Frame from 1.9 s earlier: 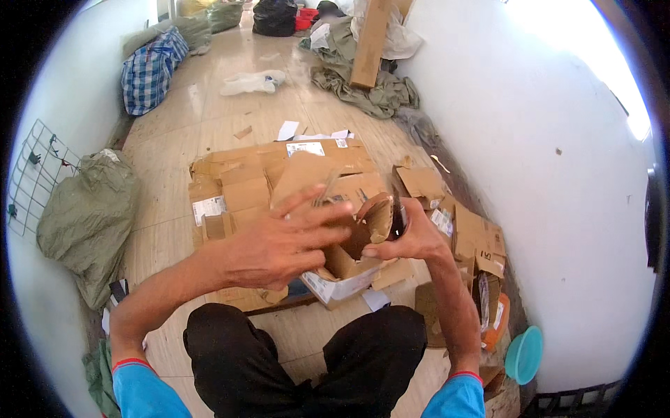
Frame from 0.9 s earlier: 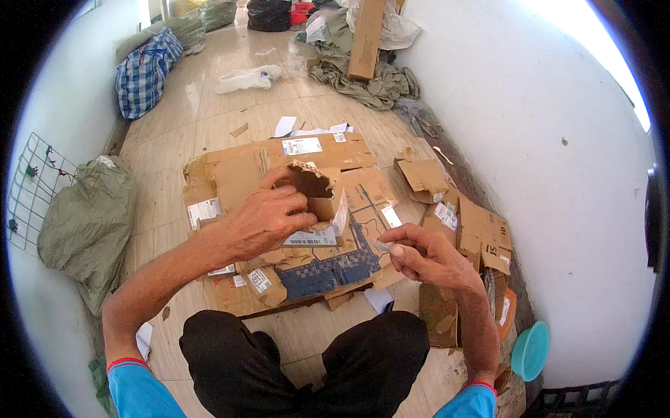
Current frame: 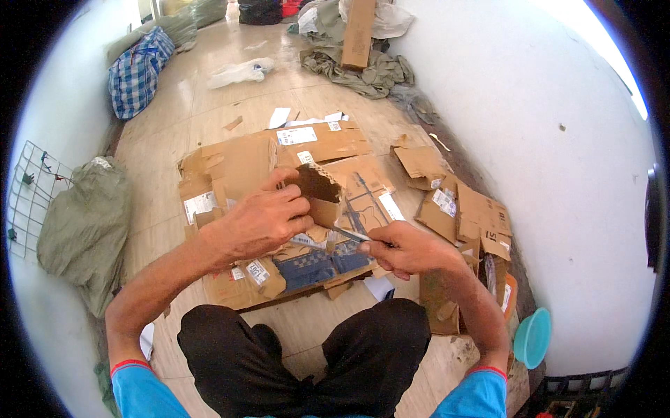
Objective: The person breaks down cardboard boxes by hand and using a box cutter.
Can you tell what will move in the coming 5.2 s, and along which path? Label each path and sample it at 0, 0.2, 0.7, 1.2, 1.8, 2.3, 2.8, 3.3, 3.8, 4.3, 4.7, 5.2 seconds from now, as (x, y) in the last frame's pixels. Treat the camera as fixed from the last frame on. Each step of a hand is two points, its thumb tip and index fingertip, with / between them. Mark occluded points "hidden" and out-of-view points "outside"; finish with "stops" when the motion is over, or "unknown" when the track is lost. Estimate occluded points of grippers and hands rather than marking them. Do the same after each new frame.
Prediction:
small cardboard box with red-and-white tape: (298, 199) (294, 202) (297, 209) (297, 219) (281, 199) (293, 213) (299, 217) (288, 217) (290, 219) (300, 233) (284, 229) (252, 161)
box cutter: (354, 236) (349, 240) (345, 248) (338, 257) (336, 253) (347, 197) (347, 178) (355, 178) (356, 173) (352, 175) (385, 165) (341, 225)
left hand: (291, 227)/(307, 224) (295, 235)/(307, 231) (292, 239)/(308, 235) (285, 240)/(304, 238) (273, 221)/(287, 217) (291, 244)/(309, 239) (291, 252)/(308, 233) (269, 225)/(268, 157) (261, 220)/(247, 153) (255, 259)/(275, 217) (278, 249)/(291, 214) (272, 216)/(270, 189)
right hand: (365, 246)/(380, 261) (355, 250)/(375, 266) (349, 256)/(367, 271) (344, 268)/(358, 277) (338, 263)/(352, 272) (327, 218)/(347, 201) (340, 193)/(344, 192) (346, 198)/(340, 190) (346, 190)/(343, 185) (345, 195)/(339, 193) (372, 169)/(367, 180) (345, 244)/(355, 244)

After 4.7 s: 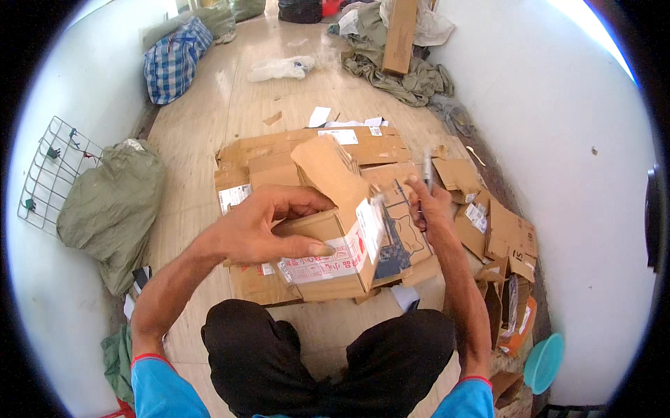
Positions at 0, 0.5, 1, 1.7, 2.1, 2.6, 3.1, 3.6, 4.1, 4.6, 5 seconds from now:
small cardboard box with red-and-white tape: (330, 232) (299, 159) (307, 176) (314, 167) (311, 175) (310, 180) (314, 178) (304, 177) (302, 179) (305, 178) (303, 159)
box cutter: (427, 176) (382, 233) (364, 225) (366, 223) (358, 219) (361, 219) (356, 226) (350, 228) (346, 230) (346, 238) (354, 231)
left hand: (324, 253)/(337, 217) (314, 217)/(315, 190) (327, 233)/(326, 207) (326, 221)/(333, 205) (333, 220)/(337, 211) (332, 215)/(336, 206) (335, 218)/(341, 210) (328, 212)/(331, 205) (319, 206)/(327, 198) (321, 209)/(324, 202) (302, 188)/(303, 182)
right hand: (414, 178)/(408, 189) (386, 252)/(394, 252) (371, 246)/(381, 251) (368, 246)/(375, 256) (359, 238)/(370, 248) (361, 239)/(372, 250) (357, 242)/(367, 250) (356, 247)/(366, 253) (351, 252)/(362, 258) (349, 254)/(362, 260) (356, 250)/(365, 254)

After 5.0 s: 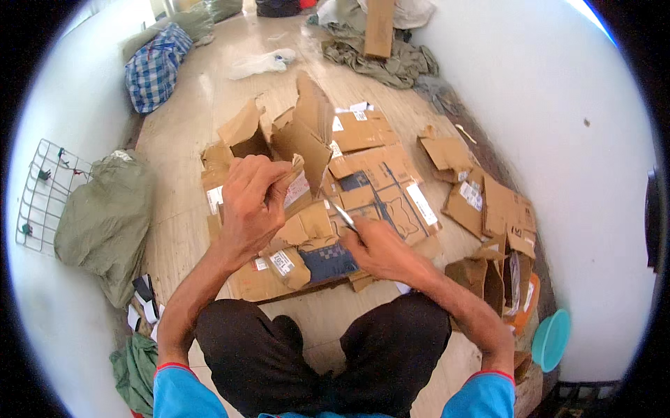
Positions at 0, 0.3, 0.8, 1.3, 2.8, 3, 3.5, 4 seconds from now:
small cardboard box with red-and-white tape: (283, 146) (295, 157) (310, 159) (337, 174) (316, 202) (314, 196) (317, 225) (319, 222)
box cutter: (344, 216) (358, 179) (394, 205) (355, 157) (373, 187) (384, 183) (373, 193) (384, 208)
left hand: (285, 176)/(285, 170) (304, 195)/(307, 188) (299, 197)/(300, 184) (339, 201)/(341, 182) (313, 229)/(310, 204) (309, 219)/(307, 196) (307, 229)/(304, 201) (308, 224)/(303, 200)
right hand: (348, 235)/(358, 239) (335, 192)/(344, 203) (391, 164)/(396, 191) (346, 178)/(341, 200) (347, 233)/(354, 219) (348, 222)/(359, 213) (353, 252)/(357, 225) (351, 255)/(354, 237)

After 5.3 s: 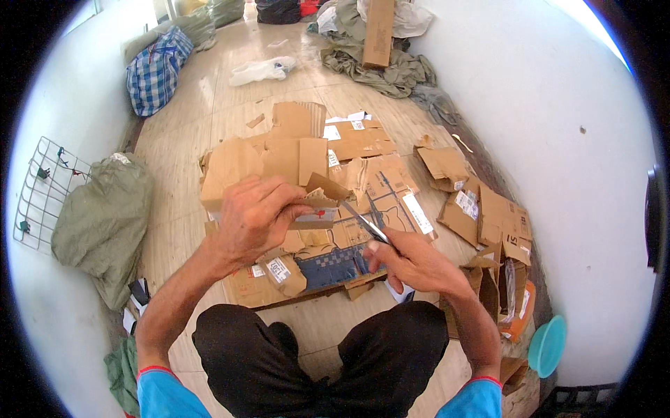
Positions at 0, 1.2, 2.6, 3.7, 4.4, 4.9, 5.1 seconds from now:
small cardboard box with red-and-white tape: (285, 172) (298, 170) (294, 207) (317, 290) (305, 263) (302, 244) (299, 245)
box cutter: (371, 229) (368, 195) (374, 162) (342, 241) (361, 234) (346, 220) (354, 219)
left hand: (299, 212)/(298, 198) (322, 220)/(322, 197) (300, 276)/(304, 246) (305, 268)/(319, 253) (284, 226)/(295, 214) (294, 233)/(304, 209) (302, 254)/(308, 219)
right hand: (376, 246)/(380, 259) (356, 215)/(354, 204) (367, 191)/(358, 173) (332, 283)/(337, 267) (339, 260)/(346, 239) (317, 263)/(335, 241) (324, 268)/(342, 245)

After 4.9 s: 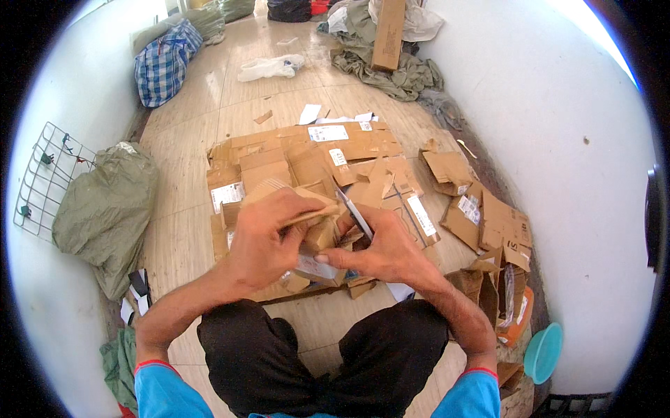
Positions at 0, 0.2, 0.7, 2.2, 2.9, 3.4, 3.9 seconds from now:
small cardboard box with red-and-white tape: (312, 238) (309, 240) (318, 234) (309, 171) (313, 183) (309, 183) (293, 185)
box cutter: (356, 216) (363, 216) (368, 210) (400, 197) (365, 216) (360, 217) (353, 218)
left hand: (304, 228)/(316, 204) (313, 248)/(319, 214) (318, 244)/(320, 213) (307, 212)/(307, 188) (319, 217)/(316, 203) (322, 219)/(317, 208) (309, 222)/(314, 214)
right hand: (326, 258)/(344, 238) (333, 262)/(350, 241) (336, 252)/(352, 236) (400, 214)/(393, 209) (366, 233)/(362, 236) (361, 235)/(368, 243) (357, 236)/(367, 251)

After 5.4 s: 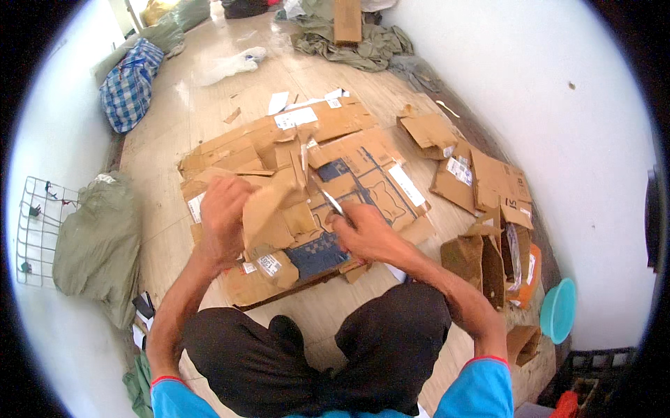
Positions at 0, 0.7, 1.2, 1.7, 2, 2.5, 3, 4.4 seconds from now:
small cardboard box with red-and-white tape: (267, 204) (208, 112) (276, 134) (309, 192) (307, 184) (311, 182) (309, 188) (311, 191)
box cutter: (332, 202) (378, 177) (440, 115) (387, 151) (392, 141) (384, 142) (379, 150) (376, 157)
left hand: (263, 213)/(263, 196) (168, 162)/(152, 142) (184, 135)/(173, 124) (247, 186)/(239, 187) (240, 175)/(232, 175) (248, 181)/(237, 183) (246, 185)/(238, 180) (301, 204)/(295, 175)
right hand: (334, 218)/(337, 223) (384, 150)/(365, 157) (423, 121)/(414, 125) (371, 156)/(376, 156) (376, 147)/(377, 152) (367, 148)/(371, 154) (368, 162)/(371, 167) (364, 165)/(374, 168)

